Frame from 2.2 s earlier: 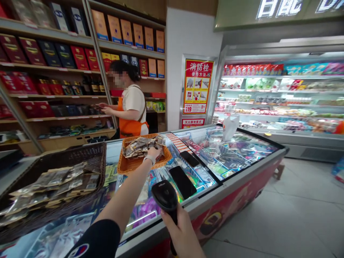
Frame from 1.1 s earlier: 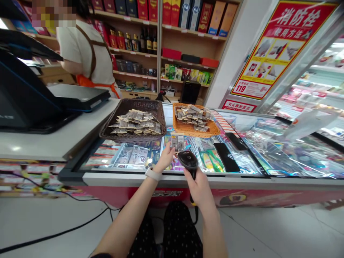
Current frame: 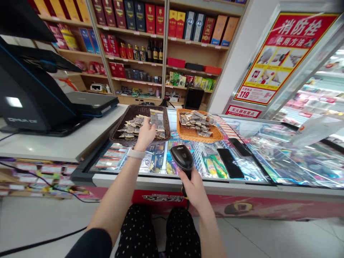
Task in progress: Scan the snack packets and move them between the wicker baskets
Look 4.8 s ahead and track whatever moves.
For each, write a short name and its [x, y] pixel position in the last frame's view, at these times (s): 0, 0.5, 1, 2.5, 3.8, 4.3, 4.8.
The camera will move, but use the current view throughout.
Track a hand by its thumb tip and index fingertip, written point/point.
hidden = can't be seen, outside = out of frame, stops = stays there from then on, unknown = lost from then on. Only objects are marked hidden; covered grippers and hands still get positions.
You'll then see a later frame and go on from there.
black handheld barcode scanner: [182, 158] [195, 161] [218, 164] [194, 165] [183, 165] [212, 164] [210, 165]
small clear snack packet: hidden hidden hidden [183, 145] [142, 121] [139, 121] [139, 121]
left hand: [155, 126]/[154, 120] [164, 123]/[159, 119] [208, 133]/[202, 131] [180, 149]/[177, 142] [145, 122]/[144, 117] unknown
right hand: [179, 169]/[177, 165] [191, 169]/[189, 164] [217, 170]/[212, 165] [191, 173]/[190, 170] [180, 175]/[176, 169] [211, 171]/[205, 167] [209, 173]/[204, 168]

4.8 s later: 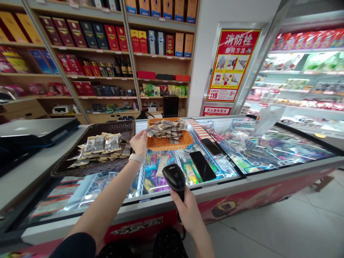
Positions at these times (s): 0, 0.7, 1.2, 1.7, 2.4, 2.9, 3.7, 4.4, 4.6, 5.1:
black handheld barcode scanner: [174, 178] [157, 185] [160, 186] [159, 186] [136, 189] [147, 183] [181, 175] [156, 189] stops
small clear snack packet: [153, 131] [151, 145] [150, 158] [148, 160] [128, 143] [127, 144] stops
small clear snack packet: hidden hidden hidden hidden hidden hidden [163, 127] [141, 162] [140, 164] [134, 158]
right hand: [172, 188]/[169, 183] [153, 199]/[152, 189] [155, 199]/[156, 190] [155, 199]/[155, 189] [131, 204]/[130, 196] [143, 196]/[141, 189] [178, 184]/[176, 176] [152, 202]/[151, 196] [151, 203]/[150, 195] [150, 200]/[149, 194]

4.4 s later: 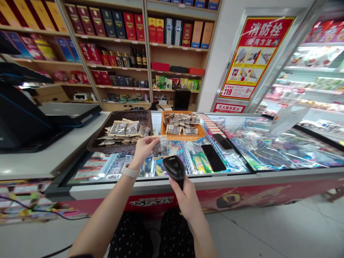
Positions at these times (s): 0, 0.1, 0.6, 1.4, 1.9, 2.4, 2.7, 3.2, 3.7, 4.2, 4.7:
black handheld barcode scanner: [174, 168] [173, 169] [173, 167] [166, 168] [190, 161] [199, 163] [195, 163] [169, 169] [168, 172] [160, 170] [158, 169]
small clear snack packet: [160, 145] [160, 147] [154, 141] [104, 117] [104, 132] stops
small clear snack packet: [174, 130] [174, 130] [174, 130] [174, 130] [174, 130] [174, 130] [175, 123] [154, 149] [155, 152] [129, 123] [132, 126]
left hand: [161, 138]/[160, 140] [161, 139]/[160, 140] [155, 133]/[153, 132] [110, 124]/[105, 119] [170, 128]/[170, 126] [171, 132]/[170, 129] [173, 122]/[168, 123] [156, 136]/[155, 139] [157, 141]/[156, 145] [131, 112]/[126, 115] [134, 116]/[128, 115]
right hand: [171, 178]/[169, 174] [170, 178]/[168, 173] [169, 176]/[167, 172] [163, 177]/[161, 175] [188, 169]/[185, 165] [197, 169]/[193, 164] [193, 170]/[190, 164] [167, 179]/[164, 178] [165, 182]/[162, 178] [157, 180]/[155, 177] [155, 180]/[153, 177]

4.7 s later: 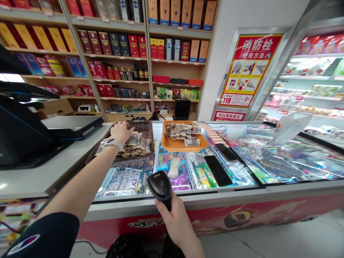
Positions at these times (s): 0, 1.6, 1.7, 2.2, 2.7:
black handheld barcode scanner: [160, 186] [190, 179] [185, 181] [171, 186] [174, 185]
small clear snack packet: [191, 142] hidden [172, 145] [159, 161] [161, 164]
right hand: [157, 199]/[155, 195] [188, 190]/[184, 185] [183, 191]/[179, 187] [168, 197]/[166, 192] [171, 195]/[169, 189]

